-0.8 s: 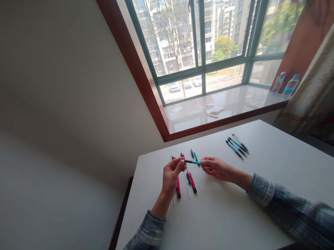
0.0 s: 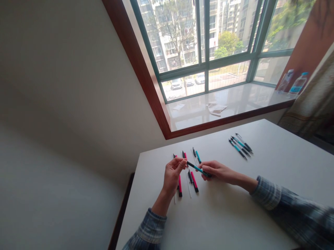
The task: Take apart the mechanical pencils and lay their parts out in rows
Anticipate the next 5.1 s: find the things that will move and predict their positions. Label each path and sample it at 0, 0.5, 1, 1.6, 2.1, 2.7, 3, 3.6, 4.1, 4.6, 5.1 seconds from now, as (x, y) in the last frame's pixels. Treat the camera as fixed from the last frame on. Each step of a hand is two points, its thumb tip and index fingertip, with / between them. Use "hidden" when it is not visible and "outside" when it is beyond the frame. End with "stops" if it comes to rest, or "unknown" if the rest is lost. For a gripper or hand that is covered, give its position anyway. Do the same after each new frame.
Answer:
teal mechanical pencil barrel: (199, 170) (202, 171) (204, 170) (206, 170) (206, 168) (201, 174) (201, 171) (200, 167) (201, 175) (203, 179) (203, 171)
black pencil grip section: (191, 165) (196, 167) (198, 168) (200, 168) (201, 162) (195, 168) (195, 166) (196, 163) (195, 167) (195, 168) (197, 163)
left hand: (186, 161)/(187, 162) (193, 164)/(192, 166) (196, 166)/(195, 169) (186, 158)/(186, 167) (186, 166)/(185, 165) (192, 164)/(198, 159) (192, 163)/(197, 163) (193, 161)/(196, 162) (191, 161)/(197, 155) (192, 161)/(195, 166) (192, 161)/(197, 159)
right hand: (202, 169)/(200, 175) (203, 174)/(200, 171) (202, 171)/(201, 172) (203, 171)/(201, 172) (205, 164)/(198, 164) (202, 171)/(201, 178) (200, 170)/(198, 177) (199, 169)/(198, 172) (201, 172)/(199, 180) (200, 173)/(198, 181) (202, 166)/(200, 175)

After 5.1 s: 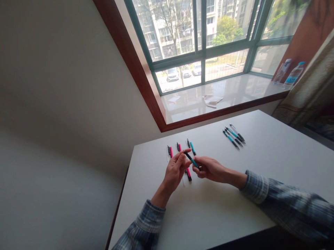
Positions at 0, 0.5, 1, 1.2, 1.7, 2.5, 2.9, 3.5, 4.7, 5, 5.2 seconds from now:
teal mechanical pencil barrel: (195, 164) (198, 168) (199, 164) (199, 168) (198, 164) (200, 164) (203, 166) (201, 167) (204, 162) (204, 161) (205, 166)
black pencil grip section: (188, 156) (191, 161) (194, 162) (191, 161) (191, 161) (182, 156) (172, 155) (189, 163) (174, 154) (163, 152) (168, 153)
thin white inner tube: hidden hidden hidden hidden hidden (188, 158) (190, 155) (192, 163) (185, 161) (192, 161) (194, 164)
left hand: (184, 154)/(190, 153) (188, 158)/(188, 158) (192, 158)/(187, 162) (188, 156)/(184, 161) (188, 156)/(183, 163) (178, 150)/(177, 156) (172, 152)/(171, 157) (190, 158)/(193, 160) (171, 149)/(174, 153) (162, 147)/(164, 149) (166, 148)/(169, 152)
right hand: (194, 159)/(192, 168) (194, 161)/(192, 167) (190, 168)/(195, 168) (193, 161)/(192, 171) (191, 165)/(194, 168) (192, 162)/(192, 166) (195, 155)/(192, 164) (192, 160)/(194, 170) (191, 165)/(195, 172) (198, 165)/(202, 170) (203, 170)/(206, 172)

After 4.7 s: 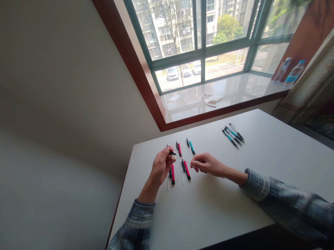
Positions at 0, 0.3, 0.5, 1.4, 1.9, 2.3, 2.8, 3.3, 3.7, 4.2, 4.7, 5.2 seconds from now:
teal mechanical pencil barrel: (203, 161) (203, 159) (204, 164) hidden hidden hidden hidden hidden hidden (198, 151) (198, 152) (201, 159)
black pencil grip section: (173, 153) (162, 150) (167, 152) (172, 155) (173, 154) (174, 155) (175, 156) (177, 156) (177, 157) (179, 160) (180, 163) (182, 167)
thin white inner tube: (184, 160) (190, 160) (193, 163) (193, 160) (192, 168) hidden hidden hidden (195, 173) stops
left hand: (170, 148)/(172, 151) (160, 146)/(163, 148) (165, 147)/(168, 151) (170, 149)/(173, 154) (171, 148)/(173, 154) (173, 149)/(175, 154) (174, 150)/(176, 155) (175, 150)/(177, 156) (175, 151)/(180, 156) (177, 153)/(179, 160) (179, 154)/(179, 164) (182, 156)/(181, 167)
right hand: (190, 163)/(194, 171) (197, 164)/(201, 168) (202, 169)/(205, 171) (198, 167)/(195, 168) (196, 171)/(194, 174) (194, 168)/(194, 173) (193, 168)/(193, 173) (193, 168)/(193, 174) (195, 160)/(192, 164) (199, 152)/(193, 146) (200, 151)/(196, 153) (205, 159)/(201, 158)

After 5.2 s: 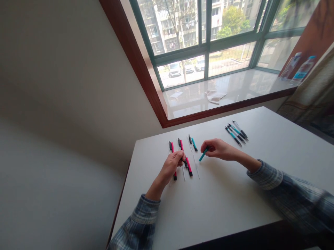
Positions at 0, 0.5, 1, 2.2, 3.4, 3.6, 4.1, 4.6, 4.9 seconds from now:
teal mechanical pencil barrel: (204, 154) (206, 158) (206, 161) (202, 157) (203, 165) (203, 164) stops
black pencil grip section: (184, 161) hidden hidden hidden hidden hidden hidden (191, 158) (195, 152)
left hand: (184, 151)/(183, 161) (186, 152)/(185, 163) (187, 152)/(186, 162) (188, 149)/(187, 160) (188, 151)/(187, 162) (188, 151)/(187, 162) (188, 150)/(188, 161) (192, 151)/(195, 159) (181, 145)/(187, 151)
right hand: (207, 154)/(203, 153) (209, 160)/(208, 158) (207, 163)/(203, 159) (196, 175)/(196, 172) (208, 163)/(202, 166) (208, 162)/(203, 166) (200, 167)/(195, 170) (194, 162)/(197, 162) (200, 157)/(199, 156)

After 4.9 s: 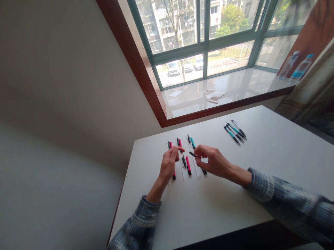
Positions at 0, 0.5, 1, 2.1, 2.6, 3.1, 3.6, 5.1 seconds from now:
black pencil grip section: (193, 154) (198, 161) (198, 162) hidden (198, 162) stops
left hand: (178, 147)/(185, 153) (179, 147)/(184, 153) (180, 147)/(186, 154) (192, 155)/(198, 151) (180, 149)/(183, 143) (178, 151)/(182, 141) (192, 156)/(194, 141) (202, 177)/(204, 176)
right hand: (198, 159)/(197, 159) (199, 163)/(198, 164) (198, 162)/(197, 163) (192, 160)/(193, 160) (199, 157)/(197, 158) (196, 160)/(195, 161) (193, 161)/(194, 161) (197, 152)/(194, 152)

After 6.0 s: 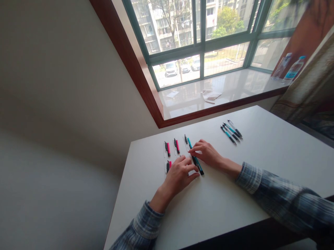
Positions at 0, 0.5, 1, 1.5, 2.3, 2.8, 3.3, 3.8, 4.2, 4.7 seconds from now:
left hand: (199, 175)/(197, 173) (199, 177)/(193, 172) (198, 177)/(195, 174) (196, 174)/(196, 174) (191, 169)/(191, 167) (191, 169)/(191, 167) (193, 169)/(191, 167) (171, 154)/(174, 153) (175, 161)/(179, 159) (177, 160)/(180, 159)
right hand: (191, 153)/(188, 153) (194, 154)/(192, 155) (200, 160)/(200, 161) (199, 157)/(198, 159) (202, 164)/(203, 165) (202, 166)/(202, 167) (201, 165)/(201, 166) (198, 160)/(201, 161) (194, 157)/(194, 157) (187, 160)/(186, 161)

